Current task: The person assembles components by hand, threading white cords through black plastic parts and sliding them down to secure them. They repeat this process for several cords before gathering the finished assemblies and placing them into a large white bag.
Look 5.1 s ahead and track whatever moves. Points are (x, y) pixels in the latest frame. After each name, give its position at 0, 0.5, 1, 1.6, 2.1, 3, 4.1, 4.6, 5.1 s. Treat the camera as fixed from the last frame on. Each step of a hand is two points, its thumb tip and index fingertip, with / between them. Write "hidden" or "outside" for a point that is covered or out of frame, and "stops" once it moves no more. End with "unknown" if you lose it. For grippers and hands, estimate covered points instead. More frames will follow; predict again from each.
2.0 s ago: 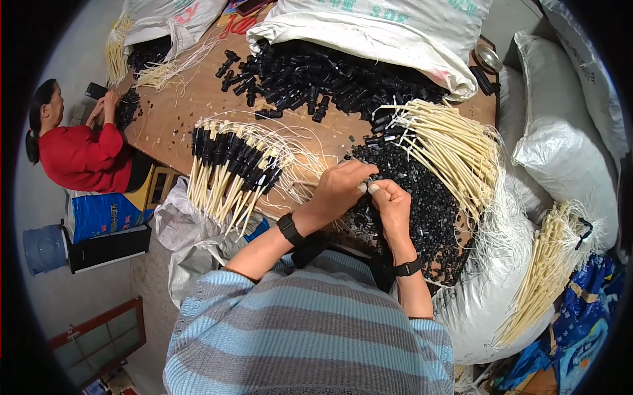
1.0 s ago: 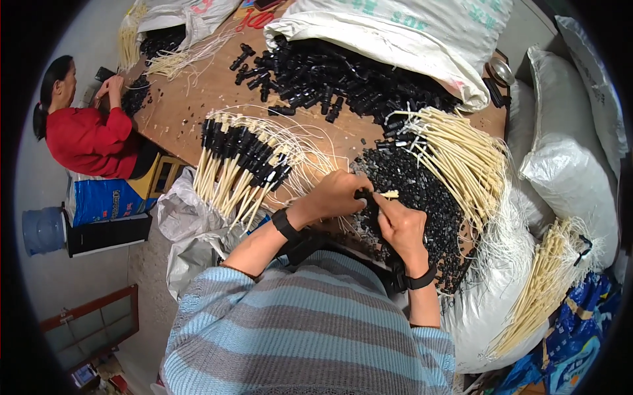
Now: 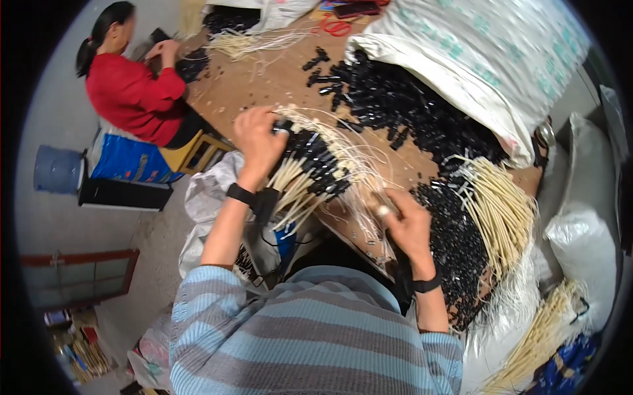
black plastic sleeve: hidden hidden hidden hidden hidden (419, 183) (414, 184) (413, 199) (421, 208)
cream plastic rod with white cord: hidden hidden hidden hidden hidden (470, 220) (440, 219) (437, 223) (413, 210)
handful of black plastic sleeves: hidden hidden hidden (371, 83) (410, 127) (415, 156) stops
left hand: (279, 131)/(277, 119) (358, 172)/(372, 153) (371, 216)/(376, 210) (367, 222)/(378, 214) (362, 222)/(378, 216) (403, 176)/(423, 176) (410, 188)/(422, 174) (419, 202)/(434, 200) (423, 221)/(428, 212)
right hand: (387, 208)/(390, 191) (425, 175)/(422, 171) (398, 223)/(394, 217) (365, 61)/(364, 62) (407, 105)/(397, 104) (482, 249)/(485, 246) (447, 249)/(446, 239) (452, 245)/(461, 223) (420, 234)/(424, 225)

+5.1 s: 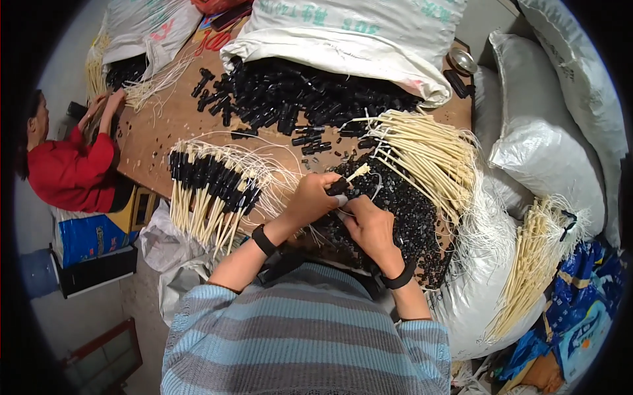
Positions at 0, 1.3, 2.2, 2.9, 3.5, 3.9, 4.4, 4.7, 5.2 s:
black plastic sleeve: (336, 187) (335, 192) (330, 201) hidden hidden hidden (348, 213) (336, 205) (252, 180)
cream plastic rod with white cord: (328, 192) (321, 195) (320, 204) (311, 209) (321, 210) (327, 211) (336, 212) (317, 202) (248, 184)
left hand: (343, 199)/(347, 188) (330, 201)/(339, 187) (334, 205)/(344, 193) (305, 167)/(311, 161) (337, 202)/(346, 192) (336, 198)/(340, 193) (336, 222)/(355, 199) (332, 210)/(344, 194) (245, 181)/(248, 174)
right hand: (345, 213)/(346, 203) (357, 210)/(356, 204) (350, 210)/(349, 200) (352, 208)/(351, 204) (349, 201)/(350, 196) (349, 205)/(351, 199) (366, 203)/(356, 197) (354, 218)/(352, 207) (356, 188)/(361, 170)

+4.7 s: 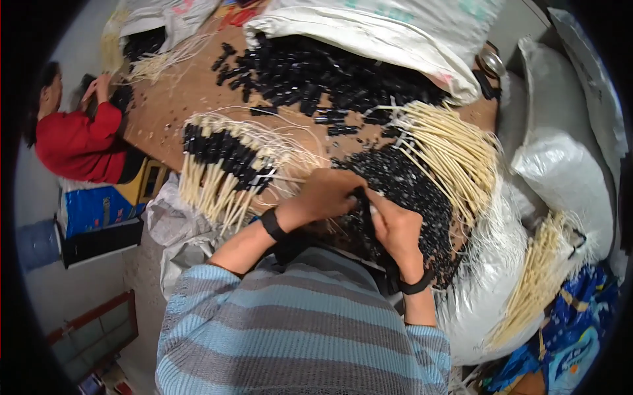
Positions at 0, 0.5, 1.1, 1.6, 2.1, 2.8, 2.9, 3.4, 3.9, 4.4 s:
black plastic sleeve: (356, 194) (269, 159) hidden hidden hidden hidden hidden hidden (192, 134) (192, 134)
cream plastic rod with white cord: (336, 189) (264, 163) hidden hidden hidden hidden hidden hidden (189, 155) (189, 155)
left hand: (351, 198)/(366, 184) (265, 158)/(269, 151) (287, 167)/(291, 138) (334, 178)/(345, 158) (337, 174)/(348, 155) (335, 174)/(349, 155) (334, 174)/(349, 155) (323, 128)/(340, 99) (334, 143)/(352, 125) (340, 152)/(356, 151)
right hand: (373, 209)/(372, 197) (379, 178)/(387, 160) (505, 146)/(500, 141) (504, 97)/(506, 99) (501, 99)/(502, 101) (497, 92)/(494, 93) (496, 92)/(493, 93) (511, 89)/(514, 92) (486, 166)/(479, 160) (443, 194)/(442, 193)

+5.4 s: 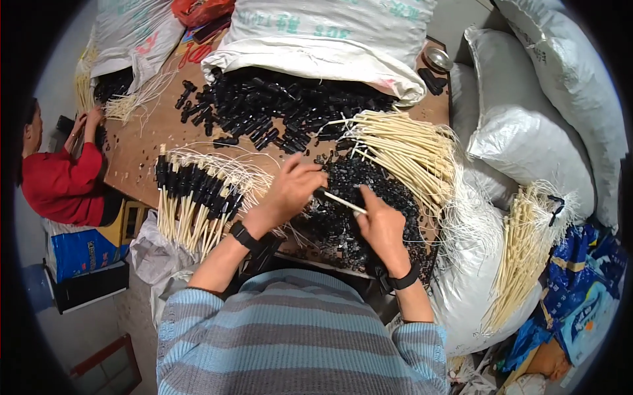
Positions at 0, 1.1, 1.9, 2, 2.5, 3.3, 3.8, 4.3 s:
black plastic sleeve: (315, 190) (316, 196) (321, 207) (322, 207) (308, 207) (319, 201) (326, 197) (334, 212)
cream plastic rod with white cord: (343, 202) (307, 201) (300, 206) (304, 209) (307, 210) (310, 210) (315, 211) (319, 212)
left hand: (313, 183)/(324, 181) (319, 208)/(320, 199) (312, 212)/(329, 197) (314, 217)/(331, 200) (313, 210)/(317, 206) (309, 192)/(313, 188) (328, 198)/(334, 180) (329, 219)/(340, 203)
right hand: (363, 212)/(361, 192) (335, 218)/(333, 210) (332, 215)/(329, 204) (332, 215)/(329, 206) (330, 215)/(329, 207) (341, 205)/(340, 209) (339, 200)/(336, 201) (357, 204)/(351, 199)

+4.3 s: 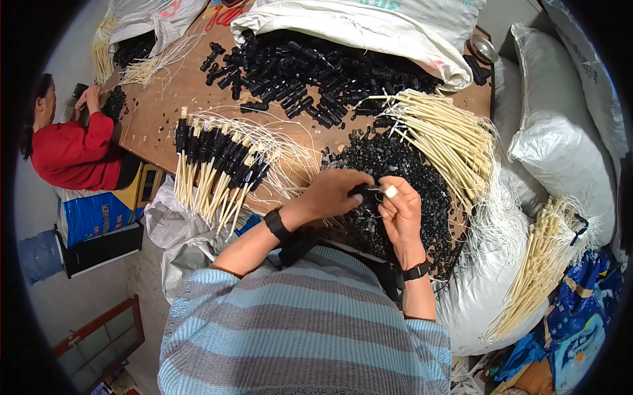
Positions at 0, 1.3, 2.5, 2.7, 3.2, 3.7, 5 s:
black plastic sleeve: (361, 190) (201, 131) hidden hidden hidden hidden hidden
cream plastic rod with white cord: (346, 189) (198, 144) hidden hidden hidden hidden hidden
black plastic sleeve: hidden hidden (339, 124) (339, 136) (333, 141) (361, 194) (342, 180)
cream plastic rod with white cord: hidden hidden (411, 145) (396, 151) (373, 172) (339, 185) (318, 175)
left hand: (356, 196)/(368, 181) (198, 137)/(197, 122) (326, 128)/(342, 114) (335, 145)/(348, 132) (330, 152)/(342, 137) (356, 196)/(366, 185) (327, 184)/(346, 172)
right hand: (387, 185)/(381, 178) (440, 227)/(440, 216) (431, 161)/(436, 157) (408, 178)/(410, 176) (398, 209)/(397, 202) (378, 192)/(383, 193) (367, 196)/(367, 191)

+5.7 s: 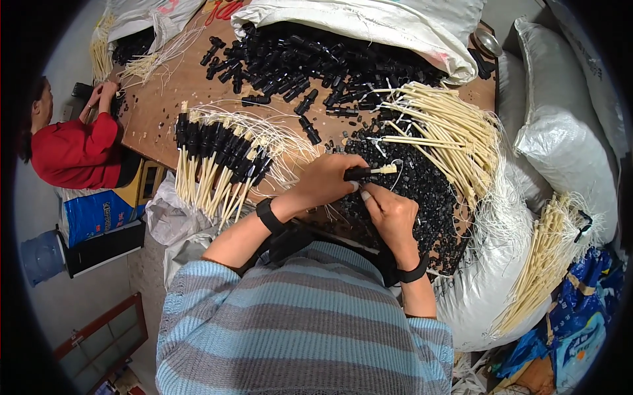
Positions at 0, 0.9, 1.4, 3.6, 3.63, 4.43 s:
black plastic sleeve: (356, 174) (353, 187) hidden (365, 187) (363, 184) (231, 145)
cream plastic rod with white cord: (346, 175) (341, 189) hidden (348, 185) (348, 182) (226, 164)
left hand: (349, 183)/(360, 168) (346, 197)/(365, 181) (344, 199)/(347, 199) (357, 194)/(371, 176) (354, 192)/(367, 174) (244, 153)/(240, 129)
right hand: (368, 192)/(367, 188) (360, 196)/(361, 187) (356, 203)/(354, 201) (387, 193)/(382, 178) (384, 194)/(378, 179) (361, 176)/(365, 160)

